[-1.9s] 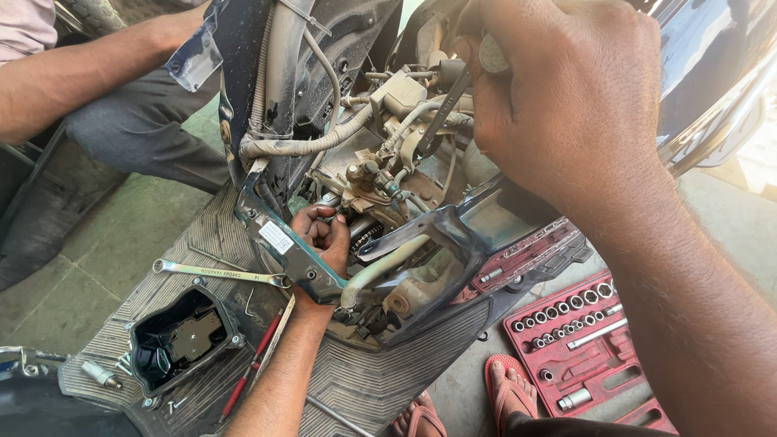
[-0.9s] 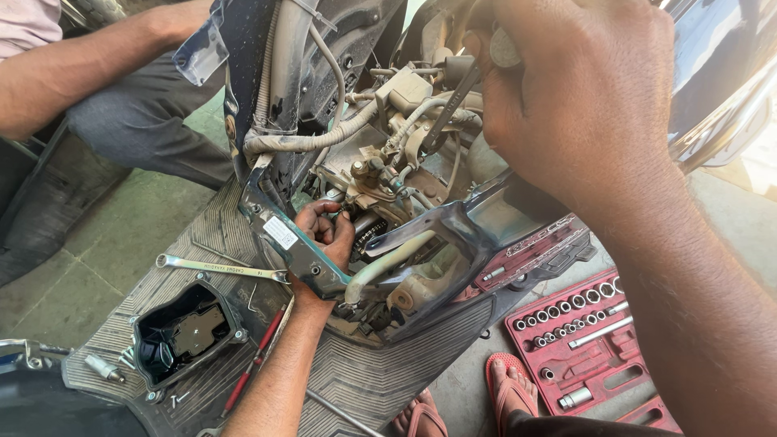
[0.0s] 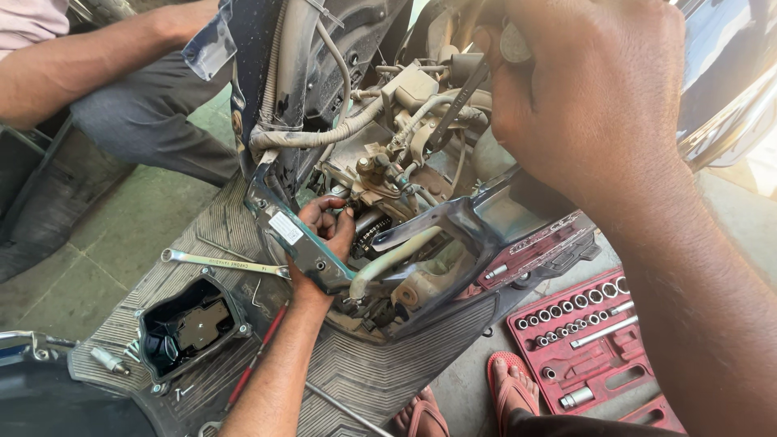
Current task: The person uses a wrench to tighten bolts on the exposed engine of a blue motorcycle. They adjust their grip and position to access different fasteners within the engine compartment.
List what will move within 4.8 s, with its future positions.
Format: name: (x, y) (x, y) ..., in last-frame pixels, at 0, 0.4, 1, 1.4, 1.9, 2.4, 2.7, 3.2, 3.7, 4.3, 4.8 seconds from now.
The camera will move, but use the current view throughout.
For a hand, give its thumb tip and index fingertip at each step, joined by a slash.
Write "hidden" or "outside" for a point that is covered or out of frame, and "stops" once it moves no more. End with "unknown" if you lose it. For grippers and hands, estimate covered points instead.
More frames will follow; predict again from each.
right hand: (529, 64)/(503, 48) (530, 64)/(503, 46) (514, 58)/(507, 38) (514, 61)/(503, 40) (509, 57)/(505, 36) (513, 60)/(501, 40) (508, 57)/(503, 37) (516, 60)/(505, 38) (520, 61)/(503, 42) (527, 68)/(494, 46) (521, 61)/(496, 42)

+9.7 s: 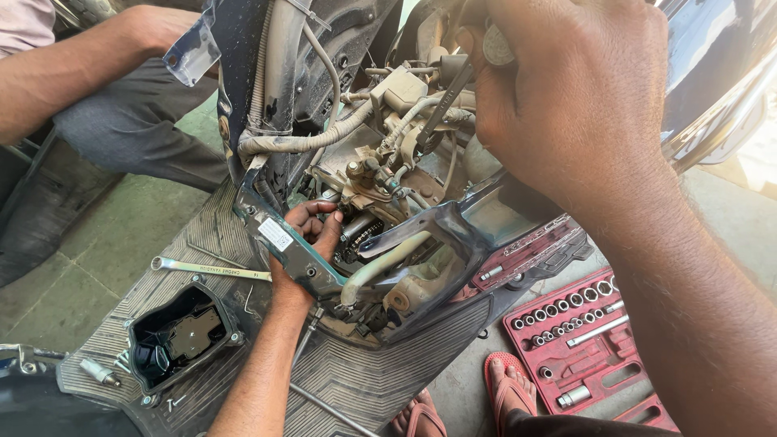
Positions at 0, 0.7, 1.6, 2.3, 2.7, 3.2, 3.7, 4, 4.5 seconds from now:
long metal wrench: (453, 91) (449, 92) (451, 94) (443, 96) (439, 129) (446, 133) (442, 136) stops
left hand: (339, 218)/(333, 210) (340, 217)/(334, 209) (332, 215)/(335, 204) (331, 213)/(333, 204) (331, 203)/(329, 199) (341, 211)/(338, 201) stops
right hand: (498, 58)/(485, 35) (496, 56)/(488, 36) (500, 57)/(496, 40) (501, 52)/(487, 19) (478, 69)/(471, 74) (472, 90)/(474, 98) (494, 102)/(489, 109) stops

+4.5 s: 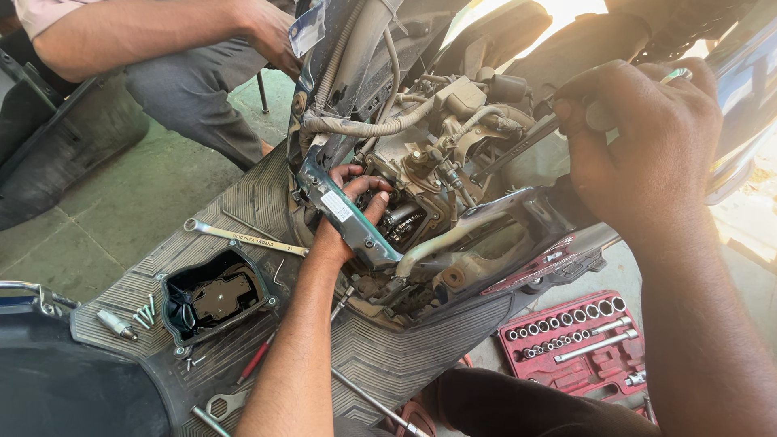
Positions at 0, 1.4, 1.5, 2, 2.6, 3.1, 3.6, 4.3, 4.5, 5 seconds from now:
long metal wrench: (534, 137) (535, 140) (534, 140) (536, 140) (561, 130) (550, 131) (539, 139) stops
right hand: (583, 120)/(582, 118) (582, 116)/(583, 120) (580, 116)/(581, 120) (581, 114)/(578, 119) (573, 123)/(567, 104) (569, 121)/(559, 99) (577, 108)/(580, 118) stops

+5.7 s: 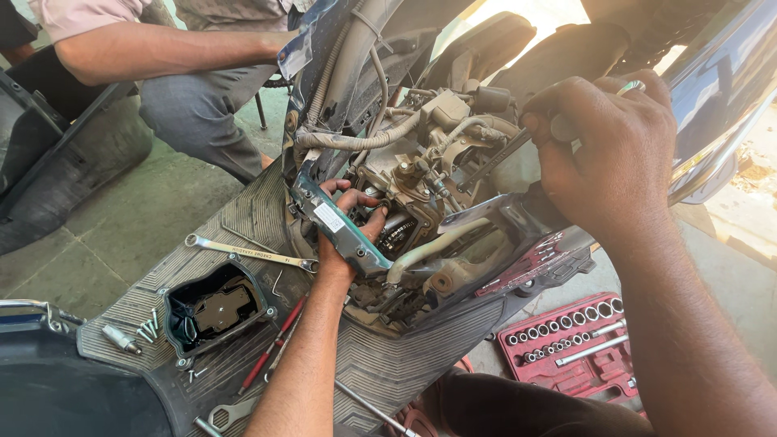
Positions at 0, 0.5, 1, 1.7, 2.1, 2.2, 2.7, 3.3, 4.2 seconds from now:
long metal wrench: (510, 147) (510, 148) (509, 147) (527, 151) (543, 151) (545, 140) (532, 149) (516, 156) (515, 156)
left hand: (383, 213)/(371, 208) (382, 213)/(369, 211) (381, 214)/(368, 209) (377, 215)/(364, 209) (360, 216)/(348, 214) (350, 211)/(340, 210) (370, 216)/(357, 211) (384, 214)/(372, 212) (385, 215)/(372, 213)
right hand: (540, 117)/(544, 125) (537, 117)/(541, 128) (539, 121)/(539, 128) (543, 131)/(545, 122) (554, 138)/(563, 116) (557, 129)/(569, 112) (551, 145)/(546, 121) (539, 128)/(544, 130) (540, 128)/(544, 131)

